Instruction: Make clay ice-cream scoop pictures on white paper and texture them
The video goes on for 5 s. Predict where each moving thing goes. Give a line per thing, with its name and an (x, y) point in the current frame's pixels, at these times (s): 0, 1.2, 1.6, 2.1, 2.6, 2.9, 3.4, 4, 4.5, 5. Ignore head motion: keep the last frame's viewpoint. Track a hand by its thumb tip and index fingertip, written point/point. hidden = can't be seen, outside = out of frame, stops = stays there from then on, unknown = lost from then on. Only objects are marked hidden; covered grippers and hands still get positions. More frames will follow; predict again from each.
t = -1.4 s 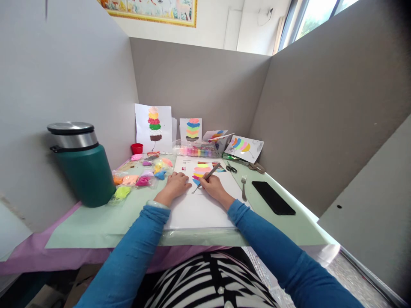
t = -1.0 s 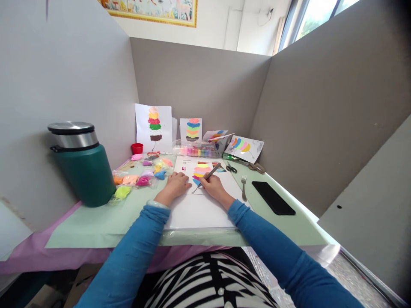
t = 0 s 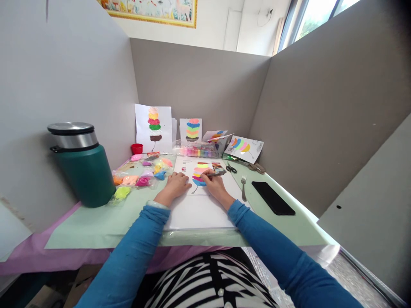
metal table knife: (214, 175) (193, 168) (217, 161) (234, 175) (234, 176) (238, 182) stops
left hand: (190, 184)/(189, 181) (198, 174)/(196, 178) (189, 171)/(189, 174) (189, 166)/(189, 168) (189, 165)/(189, 168) (187, 163)/(189, 166) (181, 159)/(183, 163) (189, 176)/(189, 168) (182, 168)/(181, 166) (178, 166)/(178, 167)
right hand: (203, 175)/(202, 178) (195, 181)/(196, 182) (216, 170)/(216, 169) (240, 183)/(237, 181) (240, 181)/(238, 180) (220, 179)/(219, 180) (220, 179)/(216, 177) (214, 171)/(212, 177) stops

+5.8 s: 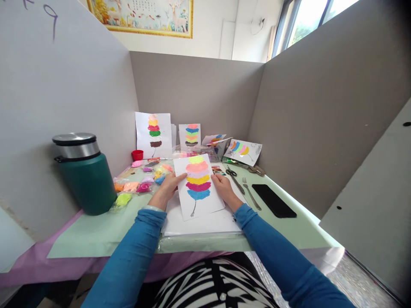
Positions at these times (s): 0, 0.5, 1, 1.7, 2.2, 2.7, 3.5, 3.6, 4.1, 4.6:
white paper with clay scoops, blue bottom scoop: (198, 183) (199, 189) (199, 192) (199, 192) (199, 185) (199, 186) (198, 182) (197, 180) (196, 183) (198, 185)
left hand: (189, 175)/(188, 174) (194, 178)/(190, 178) (191, 177)/(188, 176) (195, 181)/(192, 178) (193, 176)/(193, 175) (190, 175)/(191, 176) (191, 174)/(193, 173) (189, 173)/(190, 170) (191, 173)/(190, 169) (194, 177)/(194, 173)
right hand: (212, 175)/(213, 182) (210, 176)/(213, 182) (208, 177)/(209, 181) (208, 177)/(208, 181) (210, 176)/(208, 178) (197, 187)/(199, 170) (205, 177)/(208, 164) (213, 172)/(215, 166) (207, 176)/(208, 182) (210, 174)/(207, 178)

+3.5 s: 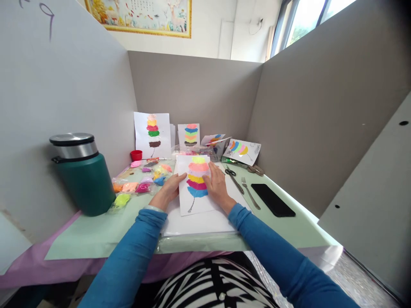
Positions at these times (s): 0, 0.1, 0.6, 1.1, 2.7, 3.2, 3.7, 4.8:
left hand: (190, 174)/(192, 173) (188, 172)/(189, 170) (191, 173)/(189, 169) (193, 177)/(193, 173) (197, 181)/(194, 178) (196, 180)/(194, 179) unknown
right hand: (204, 177)/(208, 164) (212, 172)/(214, 166) (207, 176)/(207, 182) (209, 174)/(206, 177) unknown

